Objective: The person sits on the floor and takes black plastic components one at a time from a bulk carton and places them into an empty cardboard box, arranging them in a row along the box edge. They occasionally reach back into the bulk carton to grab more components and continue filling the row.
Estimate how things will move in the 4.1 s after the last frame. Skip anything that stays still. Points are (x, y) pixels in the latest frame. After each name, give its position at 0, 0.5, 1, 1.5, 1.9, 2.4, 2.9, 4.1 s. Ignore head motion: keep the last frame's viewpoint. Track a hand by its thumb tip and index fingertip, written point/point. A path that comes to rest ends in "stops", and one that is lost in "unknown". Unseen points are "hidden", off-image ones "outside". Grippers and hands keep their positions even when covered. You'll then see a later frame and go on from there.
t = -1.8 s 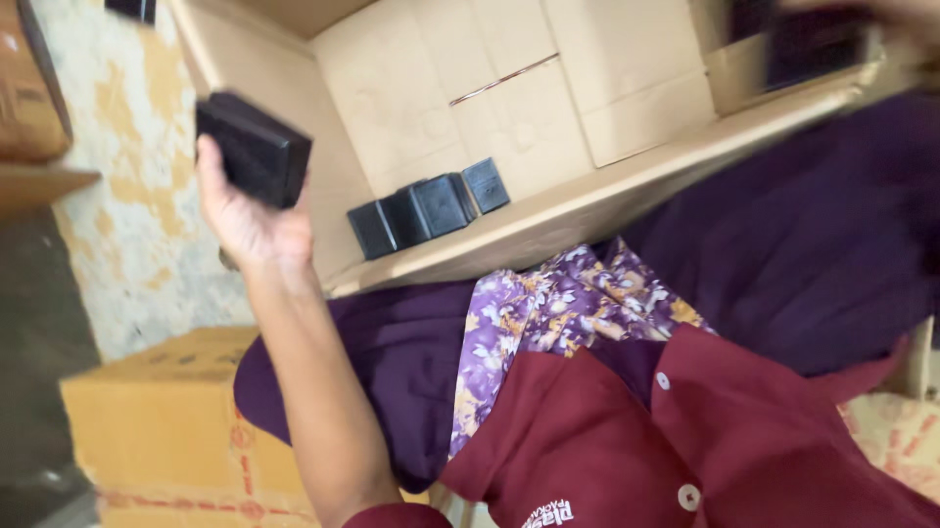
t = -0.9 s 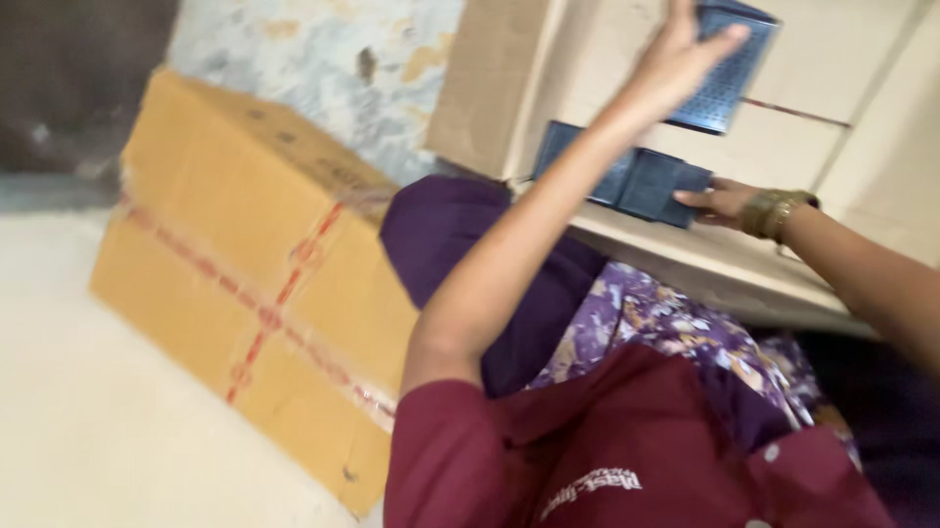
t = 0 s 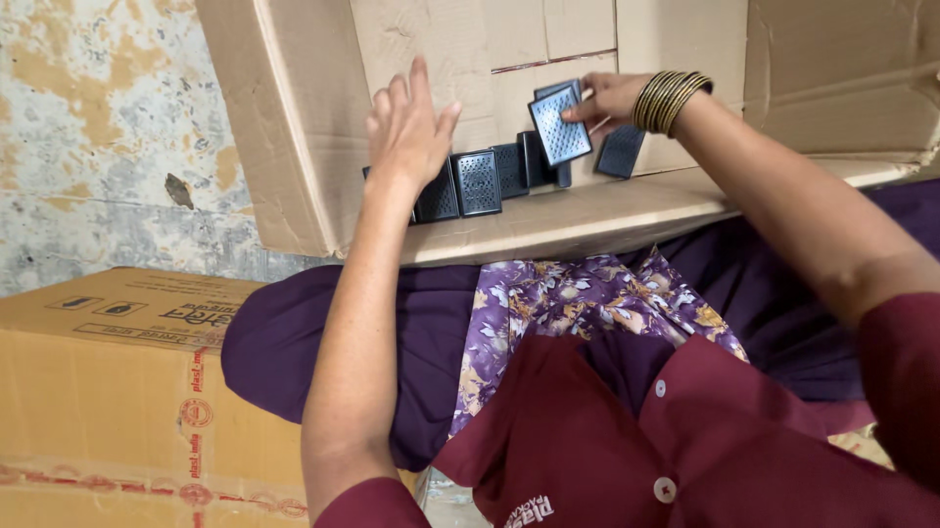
bunch of black perforated plastic components: (560, 123) (546, 158) (577, 118) (535, 142) (518, 164) (517, 173) (529, 168) (529, 168)
bunch of black perforated plastic components: (620, 151) (620, 151) (620, 151) (620, 151) (620, 151) (620, 151) (638, 131) (669, 151)
left hand: (460, 109)/(414, 58) (444, 163)/(421, 126) (440, 194)/(416, 161) (436, 197)/(413, 165) (429, 204)/(401, 169) (431, 208)/(405, 170) (435, 201)/(409, 165) (433, 193)/(409, 161)
right hand: (553, 113)/(562, 92) (536, 164)/(562, 128) (521, 177)/(540, 171) (544, 183)/(530, 111) (501, 190)/(507, 132) (496, 185)/(512, 141) (615, 183)/(594, 102) (630, 151)/(657, 79)

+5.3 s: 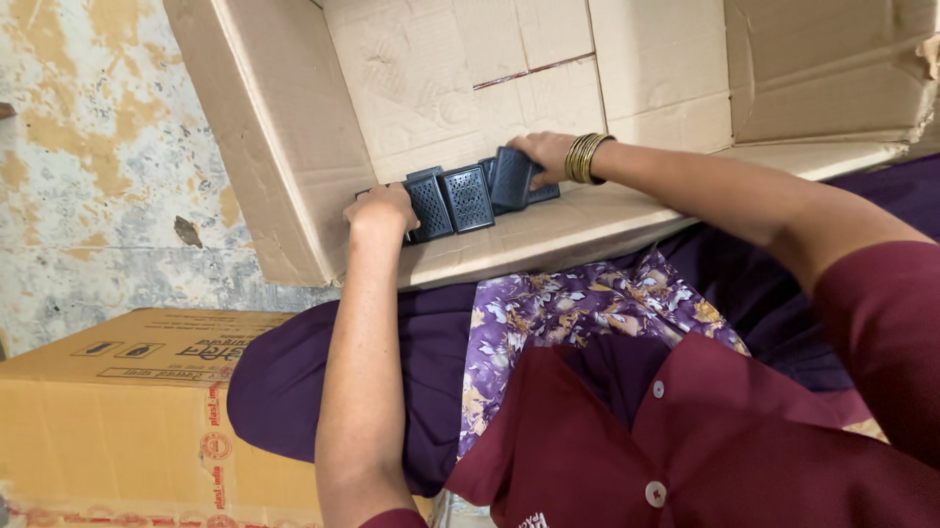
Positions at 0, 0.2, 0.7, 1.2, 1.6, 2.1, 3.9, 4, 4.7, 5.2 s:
bunch of black perforated plastic components: (511, 177) (503, 189) (505, 186) (505, 184) (498, 182) (512, 180) (541, 179) stops
bunch of black perforated plastic components: hidden hidden hidden hidden hidden hidden hidden hidden (856, 255) (899, 263)
left hand: (415, 226)/(397, 198) (416, 222)/(398, 194) (421, 213)/(401, 182) (372, 212)/(347, 183) (338, 201)/(314, 204) (350, 199)/(332, 190) (492, 131)/(502, 54) (491, 140)/(501, 66) (584, 166)/(601, 101) (758, 232)/(773, 169)
right hand: (527, 193)/(497, 140) (515, 186)/(471, 152) (532, 163)/(492, 135) (511, 178)/(485, 145) (505, 178)/(498, 151) (496, 176)/(502, 142) (905, 239)/(922, 215) (893, 240)/(906, 229) (858, 230)/(866, 245) (910, 240)/outside

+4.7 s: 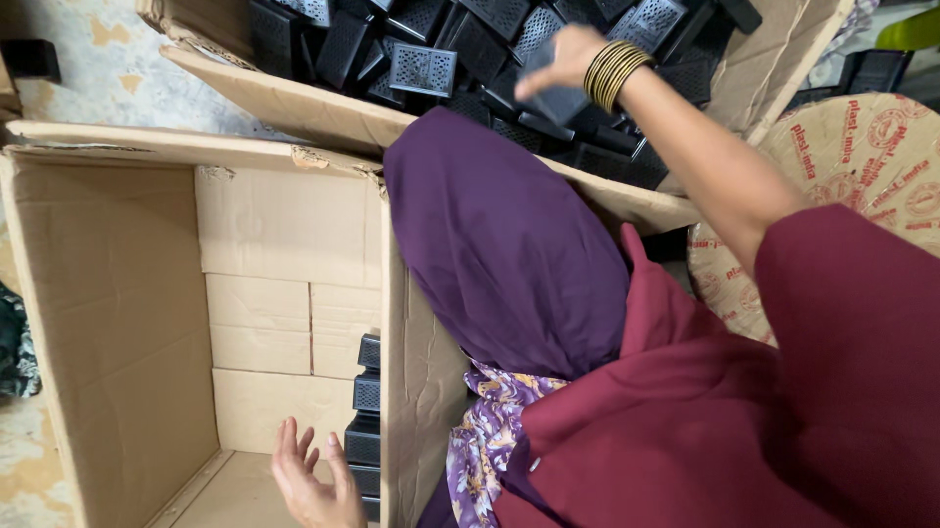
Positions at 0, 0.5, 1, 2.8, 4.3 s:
bunch of black perforated plastic components: (558, 91) (565, 77) (502, 371) outside (297, 454)
bunch of black perforated plastic components: hidden hidden hidden (295, 257) (305, 401)
left hand: (329, 435)/(286, 419) (371, 405)/(334, 376) (451, 390)/(430, 309) outside (271, 478)/(249, 487)
right hand: (526, 98)/(557, 69) (538, 76)/outside (485, 261)/(449, 234) (304, 292)/(262, 235) (311, 409)/(323, 391)

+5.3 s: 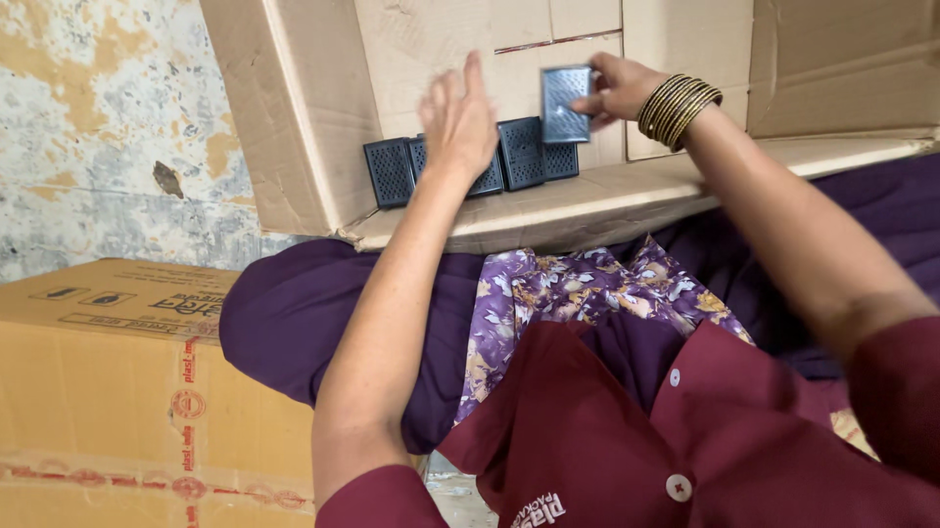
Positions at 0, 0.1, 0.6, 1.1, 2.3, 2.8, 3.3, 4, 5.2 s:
bunch of black perforated plastic components: (566, 104) (578, 129) (566, 150) (559, 161) (573, 148) stops
bunch of black perforated plastic components: hidden hidden hidden hidden hidden hidden (831, 260) (876, 247) (558, 181)
left hand: (494, 106)/(469, 42) (457, 134)/(427, 66) (431, 190)/(405, 127) (425, 188)/(407, 137) (496, 131)/(515, 95) (554, 167)/(572, 132) (567, 186)/(582, 152) (736, 245)/(758, 209) (525, 170)/(528, 133)
right hand: (566, 107)/(568, 85) (580, 131)/(587, 108) (566, 153)/(551, 83) (536, 180)/(506, 124) (830, 238)/(865, 258) unknown

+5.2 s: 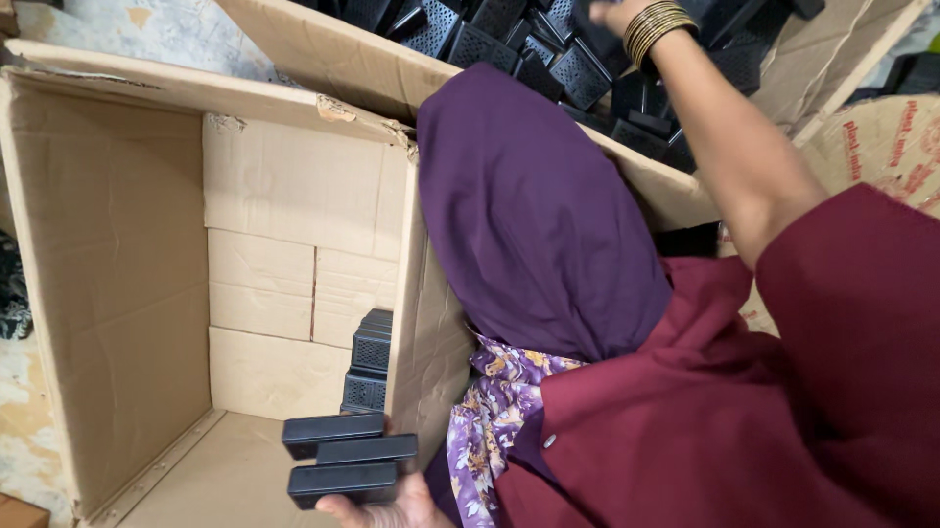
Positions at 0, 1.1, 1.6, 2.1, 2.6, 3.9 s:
bunch of black perforated plastic components: (350, 458) outside (236, 515) (290, 425) (378, 315) (380, 316)
black perforated plastic component: (599, 29) (309, 231) (404, 274) (357, 353) hidden hidden
left hand: (321, 503)/(323, 436) outside/(189, 526) (224, 500)/(222, 490) (256, 433)/(266, 380) (371, 411)/(341, 413) (390, 422)/(360, 390)
right hand: (571, 33)/(604, 1) (319, 259)/(277, 207) (400, 290)/(377, 268) (311, 409)/(274, 353) (394, 316)/(405, 277) (392, 408)/(348, 388)

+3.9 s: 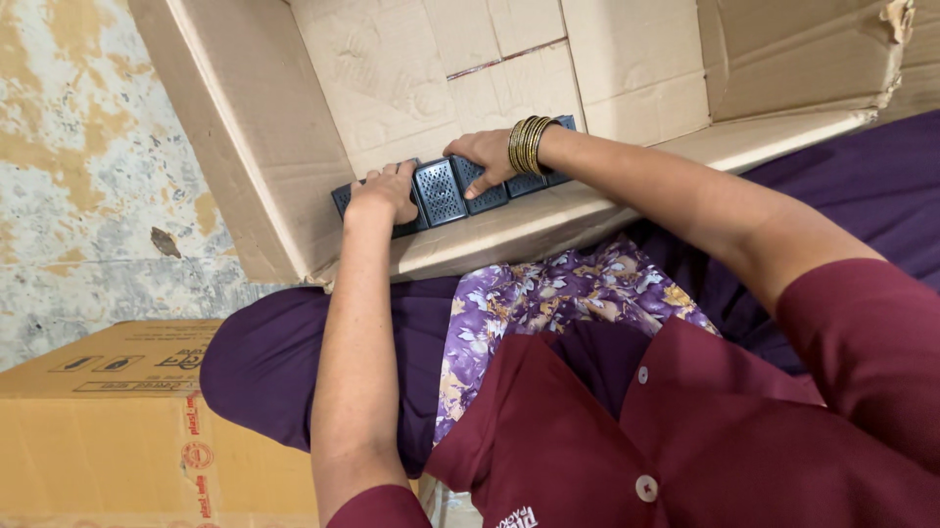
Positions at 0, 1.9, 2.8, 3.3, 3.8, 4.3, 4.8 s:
bunch of black perforated plastic components: hidden (901, 206) (563, 218) (525, 170) (371, 89) (386, 102) (477, 102)
bunch of black perforated plastic components: hidden hidden (900, 214) (870, 152) (748, 136) (620, 120) (616, 118)
left hand: (407, 211)/(410, 160) (849, 261)/(813, 135) (570, 247)/(572, 184) (512, 184)/(536, 153) (369, 80)/(320, 29) (377, 88)/(336, 51) (478, 93)/(439, 37)
right hand: (459, 208)/(432, 149) outside (800, 185)/(832, 187) (759, 177)/(802, 158) (760, 58)/(766, 41) (592, 134)/(616, 136) (571, 86)/(588, 64)

